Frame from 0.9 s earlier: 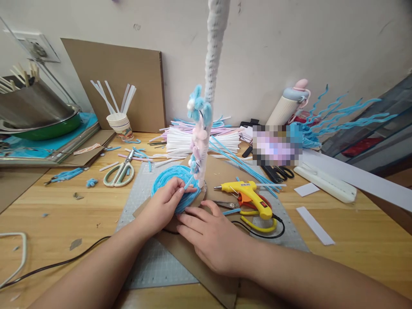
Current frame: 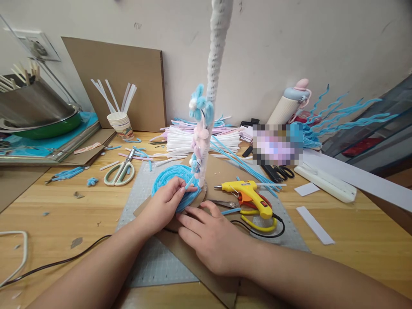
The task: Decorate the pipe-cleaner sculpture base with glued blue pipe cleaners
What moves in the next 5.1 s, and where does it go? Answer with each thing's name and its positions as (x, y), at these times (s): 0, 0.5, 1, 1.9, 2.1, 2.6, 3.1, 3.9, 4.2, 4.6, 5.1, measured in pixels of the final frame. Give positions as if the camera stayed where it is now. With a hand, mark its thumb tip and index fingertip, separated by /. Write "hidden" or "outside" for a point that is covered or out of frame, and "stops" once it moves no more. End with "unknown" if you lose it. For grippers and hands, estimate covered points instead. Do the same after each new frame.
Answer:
short blue pipe cleaner piece: (190, 182) (190, 182) (190, 182) (188, 185) (188, 185) (180, 169) (184, 172) stops
left hand: (186, 186)/(185, 192) (186, 187)/(185, 191) (187, 187)/(186, 192) (187, 189)/(183, 192) (188, 190)/(183, 193) (179, 180)/(175, 182) (182, 182)/(180, 185) stops
right hand: (191, 243)/(182, 234) (190, 240)/(182, 231) (191, 241)/(182, 234) (191, 236)/(181, 232) (190, 235)/(182, 232) (206, 199)/(203, 199) (195, 180)/(203, 184) unknown

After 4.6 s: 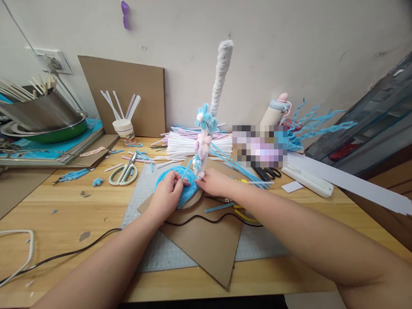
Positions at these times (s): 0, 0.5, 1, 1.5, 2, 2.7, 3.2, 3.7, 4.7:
yellow hot glue gun: (244, 181) (244, 181) (244, 181) (238, 184) (256, 166) (248, 177) (229, 195) (231, 186) (226, 187)
short blue pipe cleaner piece: (185, 173) (185, 172) (185, 172) (171, 163) (169, 161) (196, 195) (191, 224) stops
left hand: (183, 179)/(181, 184) (183, 179)/(181, 184) (183, 179)/(180, 183) (173, 173)/(170, 177) (169, 175)/(165, 178) (189, 207)/(191, 210) (173, 222)/(181, 220) (173, 223)/(183, 223) (178, 223)/(183, 222)
right hand: (196, 180)/(198, 184) (200, 185)/(208, 187) (217, 169)/(219, 172) (241, 190)/(246, 195) (252, 189)/(250, 187) (234, 190)/(231, 193) (217, 207)/(222, 214) (221, 194)/(225, 205) (219, 192)/(226, 206)

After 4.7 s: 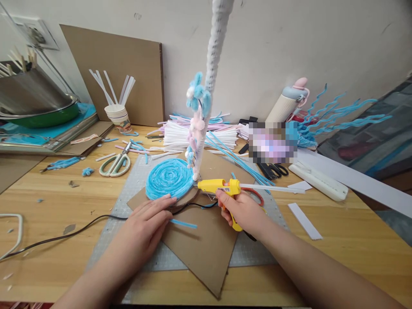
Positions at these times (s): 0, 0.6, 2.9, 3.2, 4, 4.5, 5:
yellow hot glue gun: (223, 188) (222, 192) hidden (201, 210) (231, 188) (244, 173) (242, 177)
short blue pipe cleaner piece: (183, 224) (182, 221) (179, 220) (178, 220) (178, 221) (183, 211) (189, 194)
left hand: (167, 222)/(173, 221) (165, 222)/(170, 219) (162, 222)/(167, 222) (162, 222)/(167, 221) (162, 224)/(167, 224) (163, 220)/(170, 219) (178, 206)/(177, 213)

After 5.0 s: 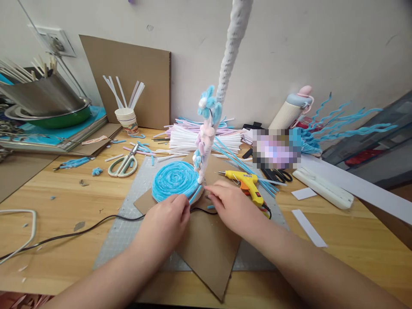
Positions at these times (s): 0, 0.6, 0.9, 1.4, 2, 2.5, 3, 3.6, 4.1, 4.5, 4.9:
left hand: (184, 207)/(182, 214) (187, 211)/(189, 215) (188, 208)/(190, 212) (188, 213)/(185, 216) (180, 214)/(178, 218) (178, 210)/(178, 216) (175, 208)/(175, 212) (174, 208)/(173, 211) (175, 207)/(171, 201) stops
right hand: (213, 195)/(203, 194) (209, 195)/(199, 189) (209, 195)/(197, 190) (208, 195)/(197, 189) (206, 196)/(197, 189) (206, 196)/(197, 189) (205, 196)/(196, 189) (205, 196)/(197, 189) (192, 198)/(200, 194) (189, 200)/(200, 193) (187, 201)/(198, 194)

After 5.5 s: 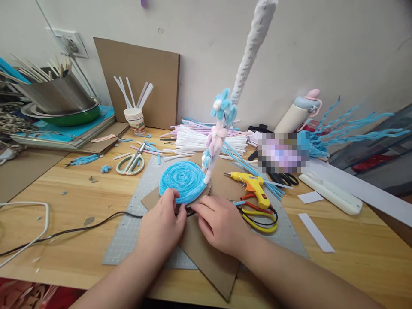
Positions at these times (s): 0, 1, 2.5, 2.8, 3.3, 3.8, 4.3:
left hand: (180, 205)/(177, 199) (171, 203)/(172, 202) (181, 217)/(186, 207) stops
right hand: (199, 215)/(192, 212) (194, 218)/(184, 207) (213, 196)/(205, 189) (212, 193)/(204, 188) (213, 188)/(204, 188) stops

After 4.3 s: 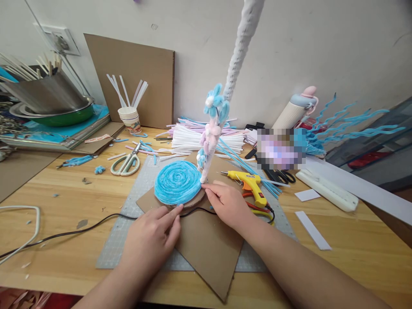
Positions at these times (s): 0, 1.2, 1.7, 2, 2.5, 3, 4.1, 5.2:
left hand: (177, 217)/(182, 207) (177, 217)/(182, 209) (176, 217)/(182, 208) (177, 216)/(182, 208) (176, 216)/(181, 208) (176, 217)/(181, 207) (176, 216)/(181, 208) (157, 196)/(161, 175)
right hand: (208, 190)/(200, 188) (199, 193)/(201, 189) (197, 195)/(203, 190) (194, 196)/(203, 190) (192, 196)/(202, 191) (217, 201)/(207, 198) (215, 197)/(208, 196) (191, 198)/(199, 189)

